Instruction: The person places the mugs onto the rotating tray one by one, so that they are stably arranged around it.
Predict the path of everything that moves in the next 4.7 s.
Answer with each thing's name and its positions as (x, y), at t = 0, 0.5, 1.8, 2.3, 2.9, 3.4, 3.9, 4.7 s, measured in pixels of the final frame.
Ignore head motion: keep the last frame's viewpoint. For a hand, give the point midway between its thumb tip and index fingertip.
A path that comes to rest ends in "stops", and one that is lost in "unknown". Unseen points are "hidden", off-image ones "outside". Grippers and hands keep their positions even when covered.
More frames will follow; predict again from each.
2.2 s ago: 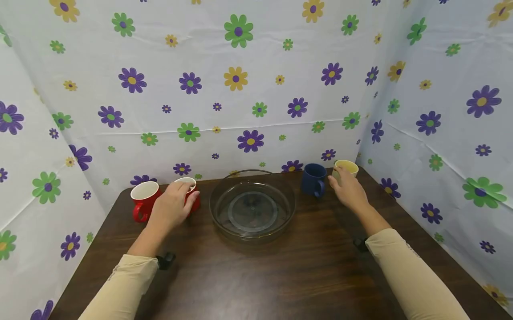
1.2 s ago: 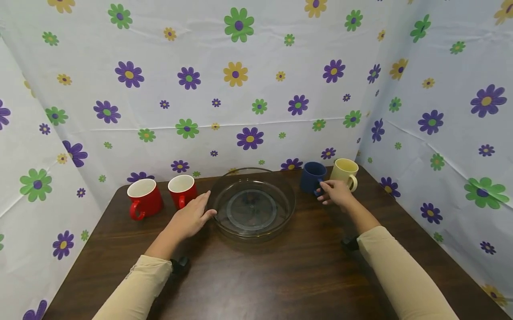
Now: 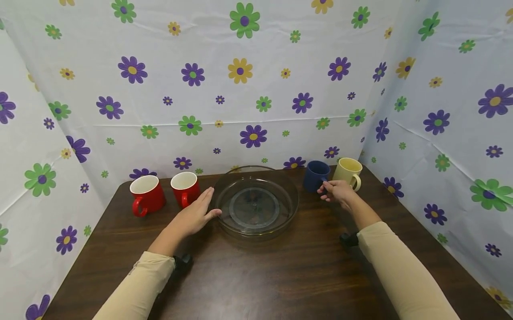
dark blue mug: (316, 176) (316, 177) (319, 175) (320, 174) (321, 170) (318, 166) (315, 165) (299, 161)
right hand: (322, 188) (323, 186) (328, 185) (331, 183) (332, 181) (329, 178) (327, 176) (316, 173)

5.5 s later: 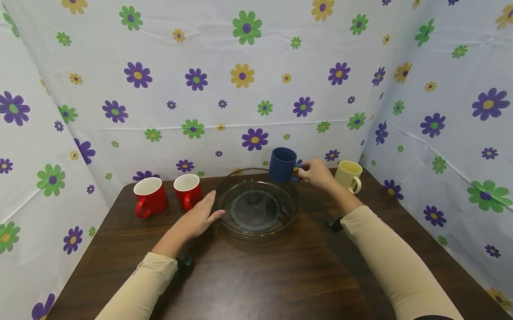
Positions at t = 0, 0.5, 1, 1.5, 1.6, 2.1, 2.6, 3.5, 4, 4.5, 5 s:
dark blue mug: (282, 165) (268, 171) (261, 174) (253, 179) stops
right hand: (300, 174) (287, 175) (279, 179) (271, 183) (270, 183) (270, 180) (269, 176) (270, 176) (281, 169) (330, 162) (357, 170)

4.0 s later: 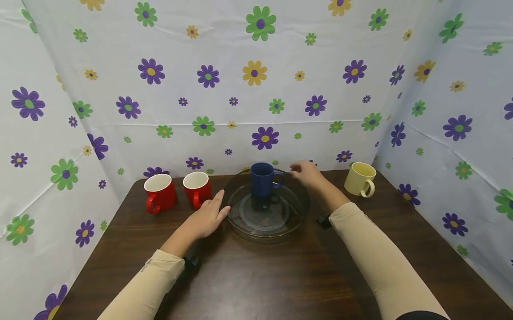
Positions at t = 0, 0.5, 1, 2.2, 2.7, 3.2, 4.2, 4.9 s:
pale yellow mug: (360, 179) (360, 179) (360, 179) (360, 179) (360, 180) (360, 180) (359, 178) (348, 170)
right hand: (292, 170) (343, 163) (371, 172) (372, 189) (370, 190) (370, 191) (370, 188) (362, 180)

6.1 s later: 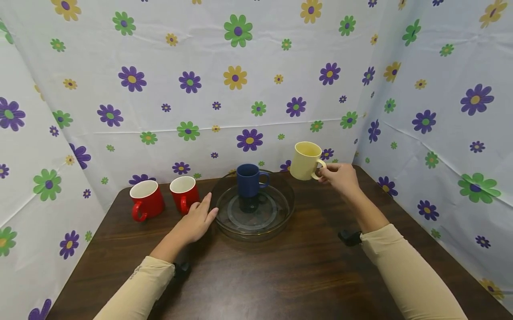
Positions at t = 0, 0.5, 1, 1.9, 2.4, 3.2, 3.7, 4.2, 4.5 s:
pale yellow mug: (305, 161) (291, 166) (280, 172) (271, 187) (269, 190) stops
right hand: (322, 168) (307, 173) (295, 180) (282, 195) (277, 200) (271, 205) (269, 206) (269, 206) (273, 200)

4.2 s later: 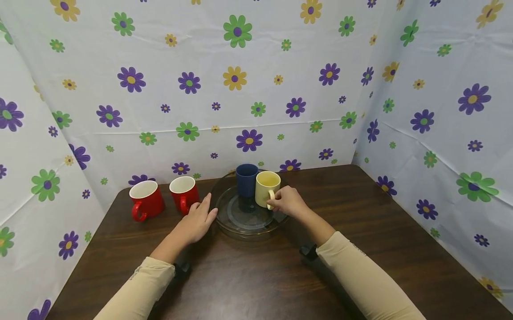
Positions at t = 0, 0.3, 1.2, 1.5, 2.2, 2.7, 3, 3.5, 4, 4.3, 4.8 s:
left hand: (212, 204) (212, 205) (212, 205) (206, 208) (184, 209) (186, 207) (188, 206) (184, 210) (177, 208) (176, 206) (172, 196)
right hand: (269, 206) (274, 200) (289, 193) stops

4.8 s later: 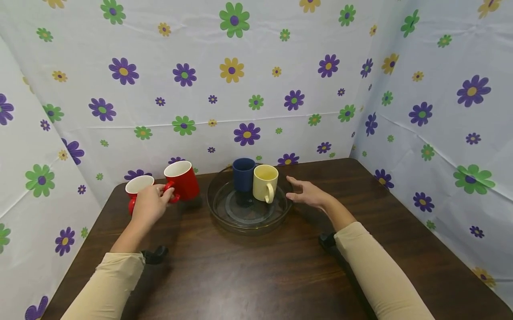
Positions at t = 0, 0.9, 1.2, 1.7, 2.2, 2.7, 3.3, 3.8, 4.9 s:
red mug with white interior: (183, 180) (192, 175) (195, 176) (200, 177) (207, 176) (216, 180) (226, 186) (236, 189) (251, 197)
left hand: (169, 191) (176, 186) (179, 186) (184, 185) (190, 186) (199, 190) (209, 193) (219, 195) (234, 203)

